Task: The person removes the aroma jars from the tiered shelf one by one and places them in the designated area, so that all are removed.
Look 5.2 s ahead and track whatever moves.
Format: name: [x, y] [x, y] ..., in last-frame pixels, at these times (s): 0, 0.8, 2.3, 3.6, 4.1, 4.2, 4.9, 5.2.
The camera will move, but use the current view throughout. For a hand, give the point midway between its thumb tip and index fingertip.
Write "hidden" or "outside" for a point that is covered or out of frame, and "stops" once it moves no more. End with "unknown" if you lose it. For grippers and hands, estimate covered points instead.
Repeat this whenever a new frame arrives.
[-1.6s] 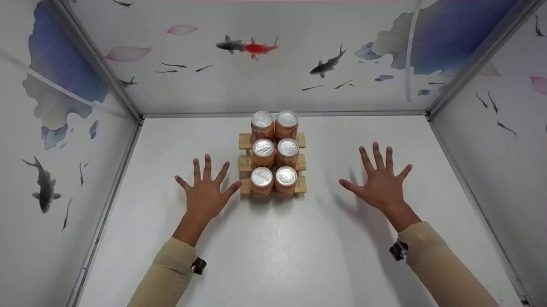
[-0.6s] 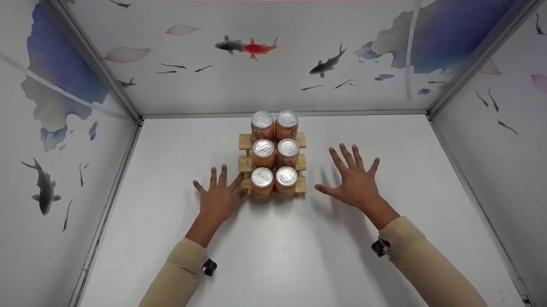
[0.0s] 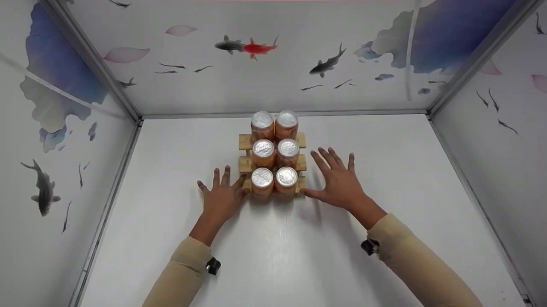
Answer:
orange jar with silver lid: [286, 182] [287, 182] [296, 178] [327, 167] stops
right hand: [310, 172] [294, 180] [300, 179] [329, 167] [335, 163] stops

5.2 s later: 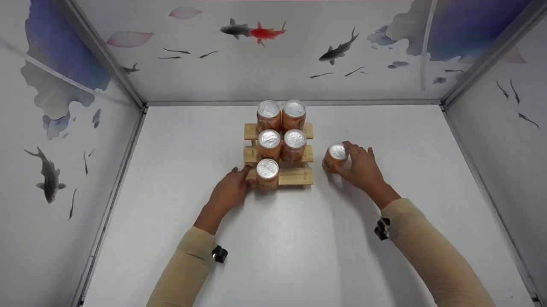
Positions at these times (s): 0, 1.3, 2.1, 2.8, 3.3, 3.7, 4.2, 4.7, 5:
right hand: [342, 155] [339, 154] [339, 153] [339, 154] [340, 153] [331, 154] [311, 162] [293, 173] [282, 175]

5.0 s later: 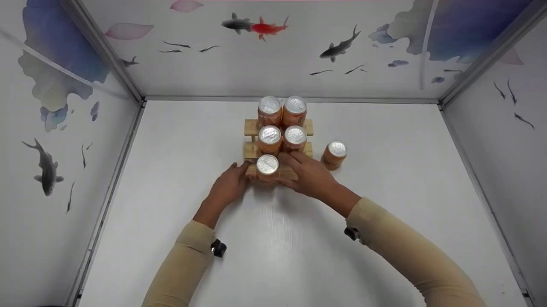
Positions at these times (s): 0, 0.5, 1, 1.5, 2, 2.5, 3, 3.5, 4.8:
orange jar with silver lid: [268, 170] [267, 169] [267, 169] [268, 170] [278, 170] [291, 169] [307, 170] [320, 166] [349, 168]
right hand: [282, 171] [270, 169] [267, 169] [266, 169] [277, 168] [291, 168] [306, 168] [320, 166] [350, 167]

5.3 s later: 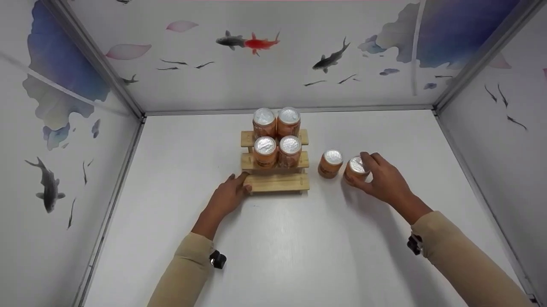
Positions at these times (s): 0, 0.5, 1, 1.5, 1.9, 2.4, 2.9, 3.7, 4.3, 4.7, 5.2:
orange jar with silver lid: [356, 171] [356, 162] [353, 160] stops
right hand: [358, 168] [360, 159] [356, 158] [355, 158] [355, 159] [355, 155] [341, 147] [308, 149] [294, 150] stops

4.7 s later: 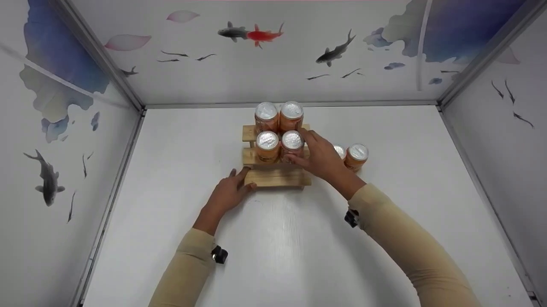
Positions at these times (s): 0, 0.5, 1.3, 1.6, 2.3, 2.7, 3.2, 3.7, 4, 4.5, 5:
orange jar with silver lid: [292, 146] [293, 146] [305, 144] [312, 143] [331, 140] [340, 138] [352, 137] [367, 138] [373, 139] [383, 137] [386, 139]
right hand: [296, 144] [296, 144] [309, 143] [316, 142] [335, 137] [345, 135] [357, 135] [371, 136] [377, 136] [386, 135] [389, 137]

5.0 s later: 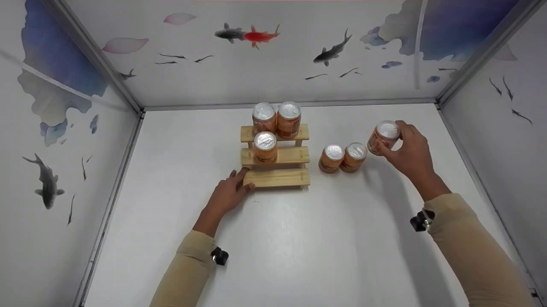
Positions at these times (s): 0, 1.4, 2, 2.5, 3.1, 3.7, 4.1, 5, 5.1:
orange jar with silver lid: [384, 137] [377, 151] stops
right hand: [387, 135] [378, 151] [377, 154] [378, 155] [379, 154] [378, 144] [365, 140] [335, 140] [332, 141]

